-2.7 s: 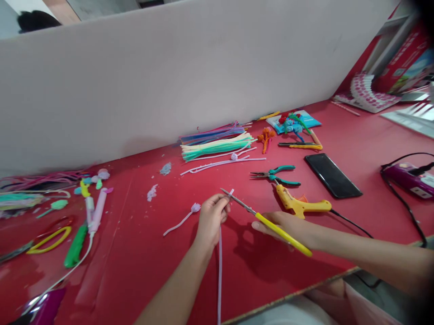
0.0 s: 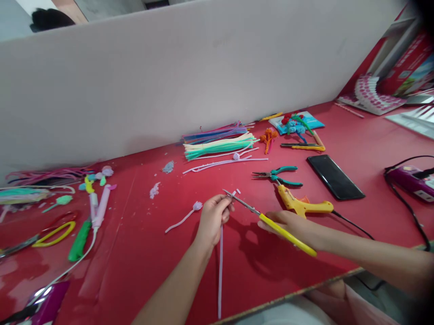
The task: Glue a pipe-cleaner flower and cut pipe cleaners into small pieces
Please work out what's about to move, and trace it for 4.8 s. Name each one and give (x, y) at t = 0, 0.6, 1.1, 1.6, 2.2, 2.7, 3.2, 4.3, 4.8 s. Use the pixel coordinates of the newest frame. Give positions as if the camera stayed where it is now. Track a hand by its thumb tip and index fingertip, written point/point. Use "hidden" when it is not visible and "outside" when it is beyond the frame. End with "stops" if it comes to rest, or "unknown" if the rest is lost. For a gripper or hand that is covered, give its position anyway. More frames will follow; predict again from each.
yellow-handled scissors: (267, 220) (267, 220) (266, 221) (266, 215) (253, 200) (270, 214) (268, 223) (264, 217) (256, 199)
left hand: (231, 199)/(233, 203) (232, 199)/(234, 202) (233, 200)/(234, 205) (238, 203)/(239, 205) (243, 213)/(247, 216) (225, 199)/(228, 201) (230, 200)/(232, 204) (236, 200)/(235, 206) (245, 209)/(247, 213)
right hand: (260, 226)/(271, 233) (264, 224)/(270, 235) (259, 226)/(272, 236) (260, 222)/(271, 229) (251, 211)/(253, 213) (264, 224)/(278, 231) (263, 231)/(276, 238) (260, 224)/(279, 235) (251, 211)/(258, 214)

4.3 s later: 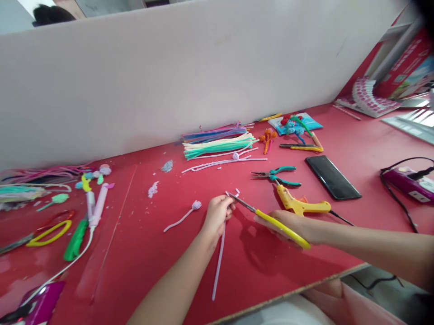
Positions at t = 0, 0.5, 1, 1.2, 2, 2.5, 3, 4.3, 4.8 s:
yellow-handled scissors: (263, 216) (256, 198) (252, 199) (255, 198) (265, 219) (265, 219) (264, 214) (267, 216) (267, 219)
lilac pipe cleaner: (222, 246) (223, 255) (220, 248) (220, 247) (220, 236) (224, 238) (222, 244) (219, 232) (219, 231)
left hand: (236, 200)/(234, 205) (244, 208)/(246, 212) (244, 212)/(245, 216) (239, 207)/(240, 212) (228, 198)/(232, 200) (231, 198)/(234, 201) (236, 201)/(238, 205) (228, 197)/(230, 200) (229, 198)/(232, 202)
right hand: (260, 223)/(277, 234) (250, 211)/(257, 213) (249, 208)/(253, 211) (252, 207)/(259, 212) (259, 225)/(267, 233) (257, 223)/(269, 234) (259, 219)/(273, 229) (262, 223)/(271, 227) (261, 224)/(269, 234)

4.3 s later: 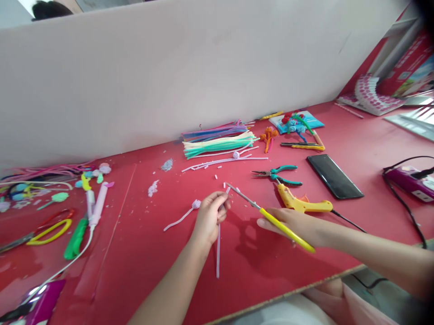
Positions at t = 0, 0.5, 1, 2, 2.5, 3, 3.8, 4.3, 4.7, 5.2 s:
yellow-handled scissors: (268, 216) (267, 219) (264, 211) (258, 197) (266, 205) (268, 218) (266, 219) (260, 201) (253, 203) (258, 195)
lilac pipe cleaner: (219, 232) (219, 231) (219, 231) (226, 246) (220, 232) (219, 228) (224, 231) (227, 245) (227, 245) (226, 236)
left hand: (228, 197)/(230, 199) (229, 198)/(232, 202) (229, 197)/(234, 200) (249, 208)/(254, 217) (233, 200)/(235, 204) (231, 198)/(234, 200) (235, 199)/(235, 205) (244, 208)/(247, 213) (245, 213)/(251, 219) (242, 209)/(243, 214)

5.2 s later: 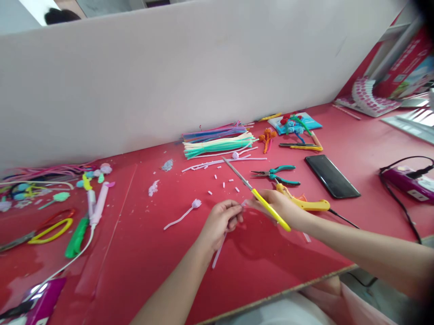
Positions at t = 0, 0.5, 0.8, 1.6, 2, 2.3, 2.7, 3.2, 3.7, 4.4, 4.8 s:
yellow-handled scissors: (257, 194) (266, 219) (266, 220) (265, 213) (254, 199) (257, 195) (267, 210) (265, 218) (265, 218) (258, 207) (254, 201)
lilac pipe cleaner: (225, 234) (218, 224) (218, 224) (224, 227) (229, 236) (228, 230) (219, 218) (220, 218) (222, 219) (224, 229) (229, 236)
left hand: (241, 207)/(242, 212) (230, 198)/(232, 200) (229, 197)/(232, 199) (235, 197)/(235, 200) (247, 207)/(252, 215) (245, 209)/(248, 215) (228, 195)/(229, 199) (229, 196)/(231, 198) (231, 196)/(233, 200) (240, 203)/(240, 208) (247, 211)/(250, 218)
right hand: (252, 204)/(261, 211) (261, 226)/(270, 230) (262, 226)/(273, 234) (260, 212)/(275, 227) (250, 211)/(253, 212) (253, 207)/(256, 209) (262, 219)/(274, 225) (263, 223)/(270, 233) (260, 221)/(270, 233) unknown

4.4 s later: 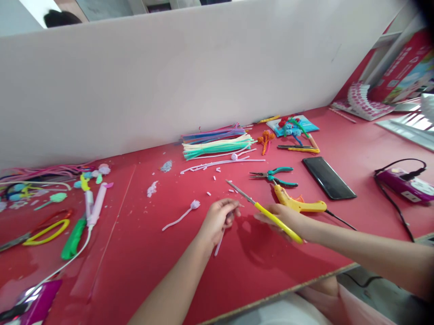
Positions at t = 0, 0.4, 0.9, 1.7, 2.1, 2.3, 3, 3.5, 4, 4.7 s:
yellow-handled scissors: (256, 208) (252, 202) (264, 210) (263, 220) (262, 219) (261, 218) (250, 200) (264, 208) (265, 221) hidden
lilac pipe cleaner: (223, 230) (228, 237) (218, 217) (218, 217) (218, 217) (221, 218) (228, 231) (219, 211) (220, 210) (221, 214)
left hand: (238, 204)/(239, 209) (245, 212)/(248, 219) (228, 199)/(230, 203) (228, 198)/(231, 201) (227, 197)/(231, 200) (230, 198)/(231, 202) (244, 209)/(248, 215) (227, 198)/(229, 201) stops

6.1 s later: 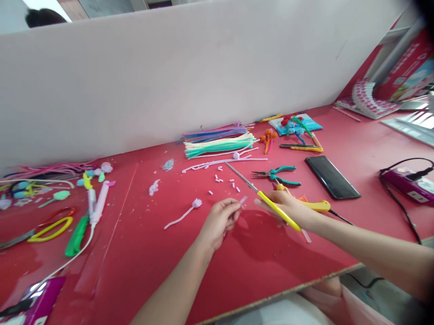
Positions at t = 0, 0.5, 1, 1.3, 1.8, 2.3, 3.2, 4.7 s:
yellow-handled scissors: (263, 197) (266, 219) (266, 219) (265, 219) (265, 219) (253, 202) (265, 220) (254, 199)
lilac pipe cleaner: (233, 215) (223, 206) (223, 206) (223, 206) (226, 210) (236, 221) (224, 201) (244, 212)
left hand: (239, 205)/(241, 210) (228, 196)/(232, 199) (229, 196)/(231, 201) (229, 196)/(231, 200) (234, 198)/(233, 205) (246, 211)/(249, 216) (228, 196)/(229, 200) (247, 211)/(250, 215)
right hand: (259, 206)/(270, 212) (261, 228)/(273, 236) (261, 226)/(272, 236) (260, 225)/(272, 236) (258, 224)/(277, 238) (250, 211)/(255, 213) (262, 230)/(269, 234) (253, 212)/(257, 212)

